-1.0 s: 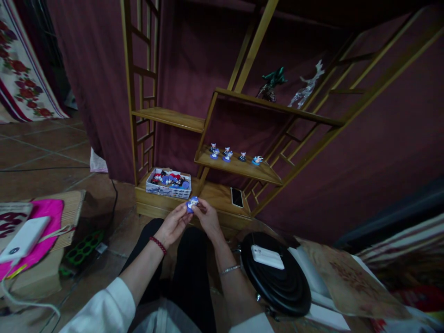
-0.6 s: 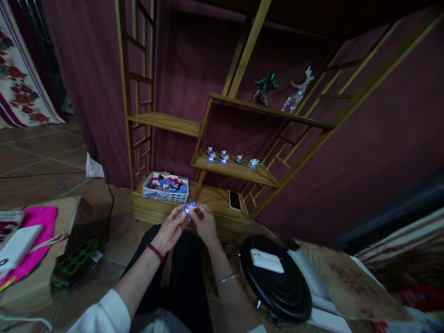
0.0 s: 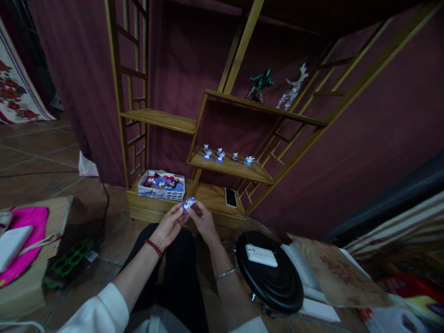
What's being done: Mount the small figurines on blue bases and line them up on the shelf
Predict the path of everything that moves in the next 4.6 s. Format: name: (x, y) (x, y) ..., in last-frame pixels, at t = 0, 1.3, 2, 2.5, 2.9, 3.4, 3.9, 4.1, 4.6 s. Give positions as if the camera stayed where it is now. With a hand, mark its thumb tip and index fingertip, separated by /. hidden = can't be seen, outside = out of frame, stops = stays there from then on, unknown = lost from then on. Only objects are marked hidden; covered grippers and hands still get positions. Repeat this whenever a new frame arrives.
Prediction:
small white figurine on a purple-blue round base: (188, 204) (193, 204) (190, 209) (191, 209) (188, 208) (188, 205) (196, 195) (200, 192) (210, 186)
left hand: (184, 209)/(185, 204) (187, 209)/(189, 204) (185, 213)/(186, 208) (186, 214)/(188, 210) (183, 213)/(184, 209) (183, 211)/(185, 207) (190, 199)/(192, 194) (196, 196)/(197, 192) (208, 192)/(208, 187)
right hand: (189, 209)/(188, 200) (191, 212)/(191, 202) (186, 216)/(188, 207) (187, 217)/(189, 208) (185, 215)/(187, 207) (185, 214)/(186, 206) (192, 202)/(194, 192) (199, 197)/(199, 190) (210, 189)/(209, 186)

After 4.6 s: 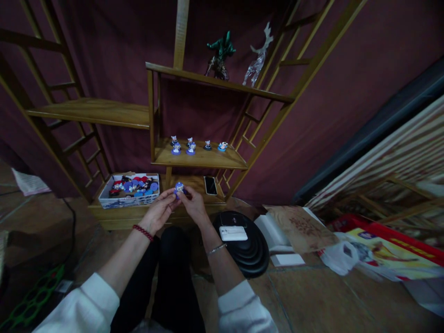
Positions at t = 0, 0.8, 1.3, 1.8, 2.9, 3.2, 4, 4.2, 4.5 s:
small white figurine on a purple-blue round base: (179, 189) (187, 177) (193, 175) (198, 170) (211, 155) (210, 153) stops
left hand: (177, 196)/(176, 190) (184, 183)/(184, 177) (192, 180)/(192, 175) (196, 175)/(196, 171) (202, 169)/(209, 158) (207, 169)/(207, 159) (213, 164)/(210, 155) stops
right hand: (179, 193)/(178, 188) (187, 183)/(186, 176) (193, 177)/(191, 172) (196, 177)/(197, 168) (208, 159)/(209, 157) unknown

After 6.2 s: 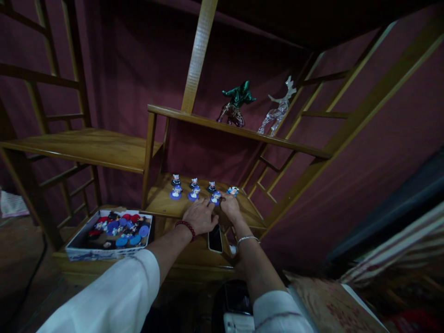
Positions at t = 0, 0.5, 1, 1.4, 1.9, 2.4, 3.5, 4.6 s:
right hand: (223, 200)/(215, 194) (225, 206)/(220, 195) (216, 206)/(217, 195) (215, 204)/(215, 196) (213, 202)/(212, 198) (214, 206)/(215, 196) unknown

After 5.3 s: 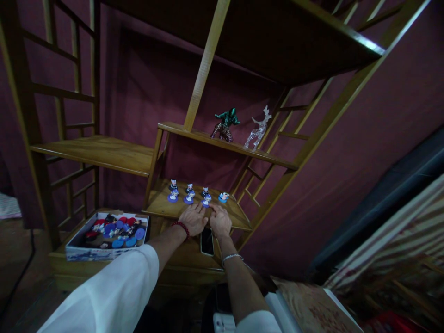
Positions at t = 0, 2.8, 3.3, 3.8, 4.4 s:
right hand: (215, 213)/(208, 205) (122, 310)/(113, 307) (111, 288)/(101, 282) unknown

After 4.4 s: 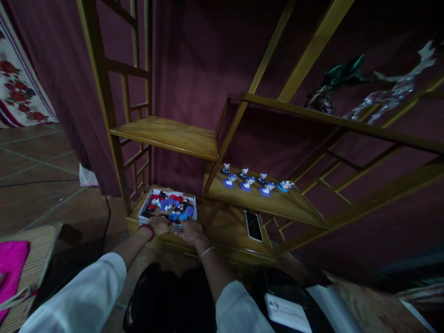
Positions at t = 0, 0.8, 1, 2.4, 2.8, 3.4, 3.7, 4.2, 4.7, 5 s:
left hand: (175, 225)/(168, 229) (175, 220)/(172, 219) (174, 219)/(171, 216) (171, 217)/(170, 212) (172, 214)/(171, 213) (173, 212)/(173, 213) (174, 212)/(176, 213) (167, 208)/(168, 207) (169, 208)/(170, 206) (172, 208)/(169, 202)
right hand: (176, 233)/(180, 229) (171, 229)/(175, 223) (171, 230)/(173, 217) (178, 219)/(177, 209) (179, 220)/(178, 208) (181, 219)/(179, 209) (181, 219)/(179, 210) (180, 218)/(178, 213) stops

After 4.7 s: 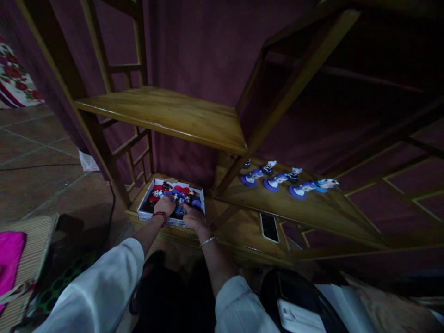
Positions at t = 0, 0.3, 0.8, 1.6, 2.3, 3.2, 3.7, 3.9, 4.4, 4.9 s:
left hand: (173, 203)/(174, 199) (176, 202)/(173, 194) (180, 201)/(177, 197) (180, 202)/(182, 200) (183, 207)/(190, 200) (179, 199)/(181, 193) (179, 199)/(181, 194) (180, 200)/(183, 195) (179, 196)/(182, 193) (187, 202)/(187, 197)
right hand: (185, 217)/(179, 207) (186, 217)/(180, 209) (188, 211)/(195, 198) (186, 213)/(182, 210) (184, 213)/(181, 213) (184, 211)/(182, 212) (184, 210)/(183, 212) (183, 210)/(183, 212) (186, 209)/(186, 205) (186, 202)/(189, 199)

